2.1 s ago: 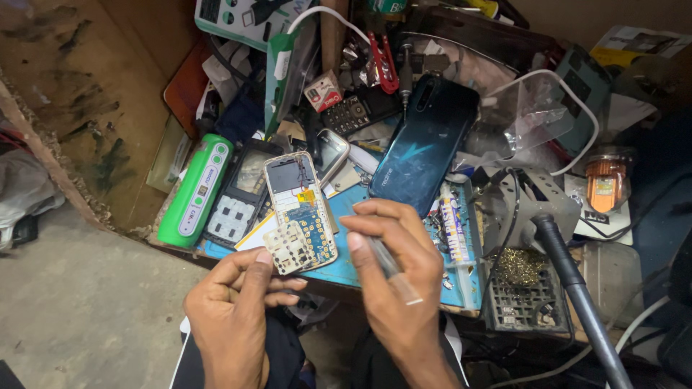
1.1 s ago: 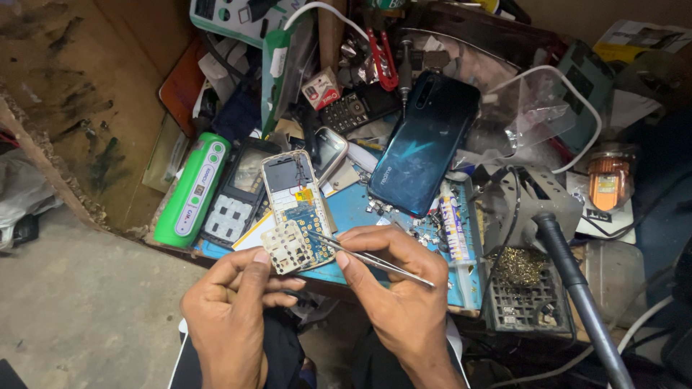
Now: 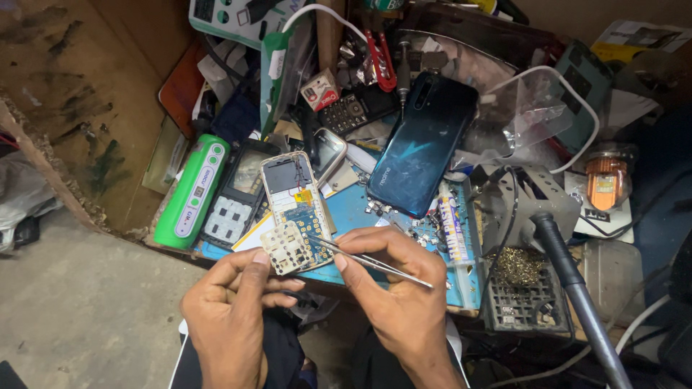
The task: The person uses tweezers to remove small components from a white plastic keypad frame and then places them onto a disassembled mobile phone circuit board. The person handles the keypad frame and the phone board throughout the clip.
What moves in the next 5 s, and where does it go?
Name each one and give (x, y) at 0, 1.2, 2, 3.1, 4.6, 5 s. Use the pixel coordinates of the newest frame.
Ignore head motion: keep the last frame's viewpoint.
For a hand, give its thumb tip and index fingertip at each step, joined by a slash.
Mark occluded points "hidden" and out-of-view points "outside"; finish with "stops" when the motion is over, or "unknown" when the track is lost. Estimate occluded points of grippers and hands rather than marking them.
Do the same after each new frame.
metal tweezers: (374, 263) (385, 262) (397, 268) (401, 264) (381, 283) (379, 282)
right hand: (342, 262)/(344, 251) (351, 259)/(356, 250) (367, 268)/(375, 260) (370, 260)/(374, 251) (346, 282)/(349, 270) (346, 281)/(350, 271)

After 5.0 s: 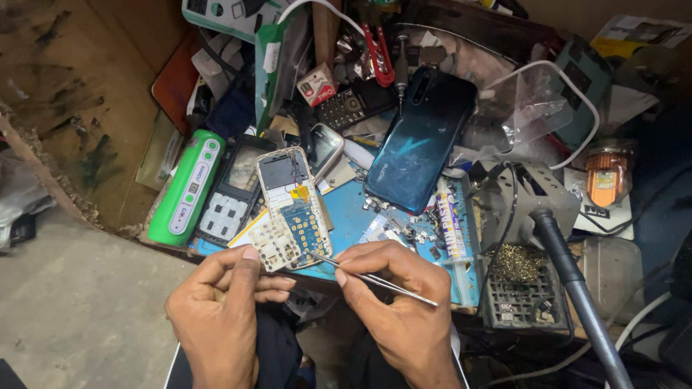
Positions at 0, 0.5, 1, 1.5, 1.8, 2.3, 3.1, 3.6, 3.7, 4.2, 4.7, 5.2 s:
metal tweezers: (376, 280) (376, 285) (374, 284) (376, 288) (376, 289) (375, 288) (371, 290) (368, 289) (367, 289) (371, 289) (366, 291) (374, 293)

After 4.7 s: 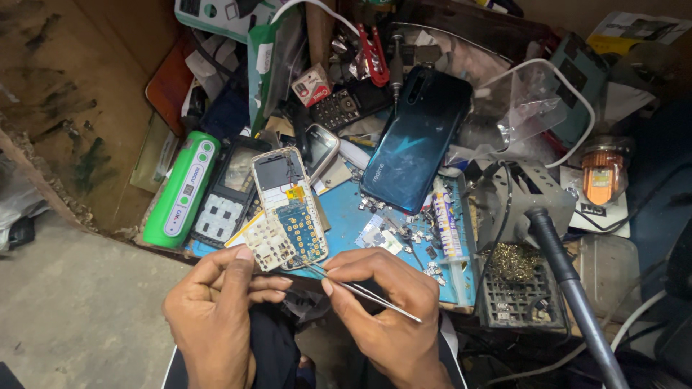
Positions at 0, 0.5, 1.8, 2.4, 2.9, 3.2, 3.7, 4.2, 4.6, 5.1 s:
metal tweezers: (362, 292) (370, 294) (365, 288) (368, 290) (372, 287) (381, 283) (384, 272) (390, 264) (391, 260) (393, 257)
white plastic keypad frame: (270, 244) (268, 246) (270, 246) (270, 246) (270, 246) (273, 246) (286, 249) (293, 253) stops
left hand: (245, 251)/(258, 252) (244, 252)/(256, 254) (245, 253)/(257, 254) (244, 253)/(258, 253) (245, 253)/(257, 253) (250, 254)/(260, 254) (263, 257)/(271, 255) (271, 258)/(278, 256) stops
right hand: (331, 283)/(338, 275) (332, 281)/(339, 273) (335, 277)/(341, 269) (335, 278)/(342, 270) (339, 278)/(346, 270) (343, 281)/(354, 270) (349, 271)/(362, 262) (354, 264)/(362, 256) (356, 256)/(363, 256) (358, 252)/(363, 253)

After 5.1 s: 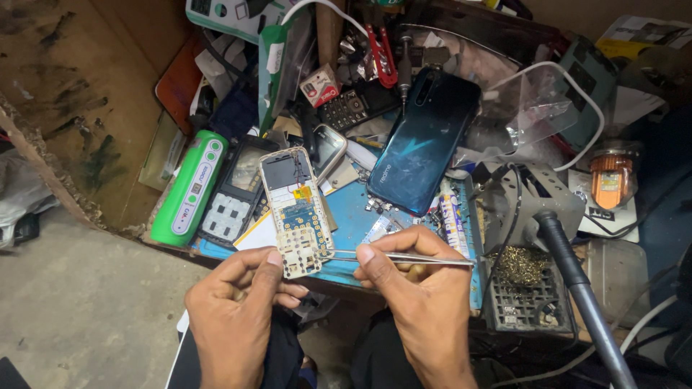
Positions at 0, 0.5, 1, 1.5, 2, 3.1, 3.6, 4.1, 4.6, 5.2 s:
metal tweezers: (400, 257) (399, 257) (399, 258) (400, 267) (393, 273) (388, 275) stops
right hand: (364, 251)/(369, 253) (364, 250)/(369, 252) (367, 250)/(373, 252) (368, 263)/(377, 256) (361, 269)/(368, 262) stops

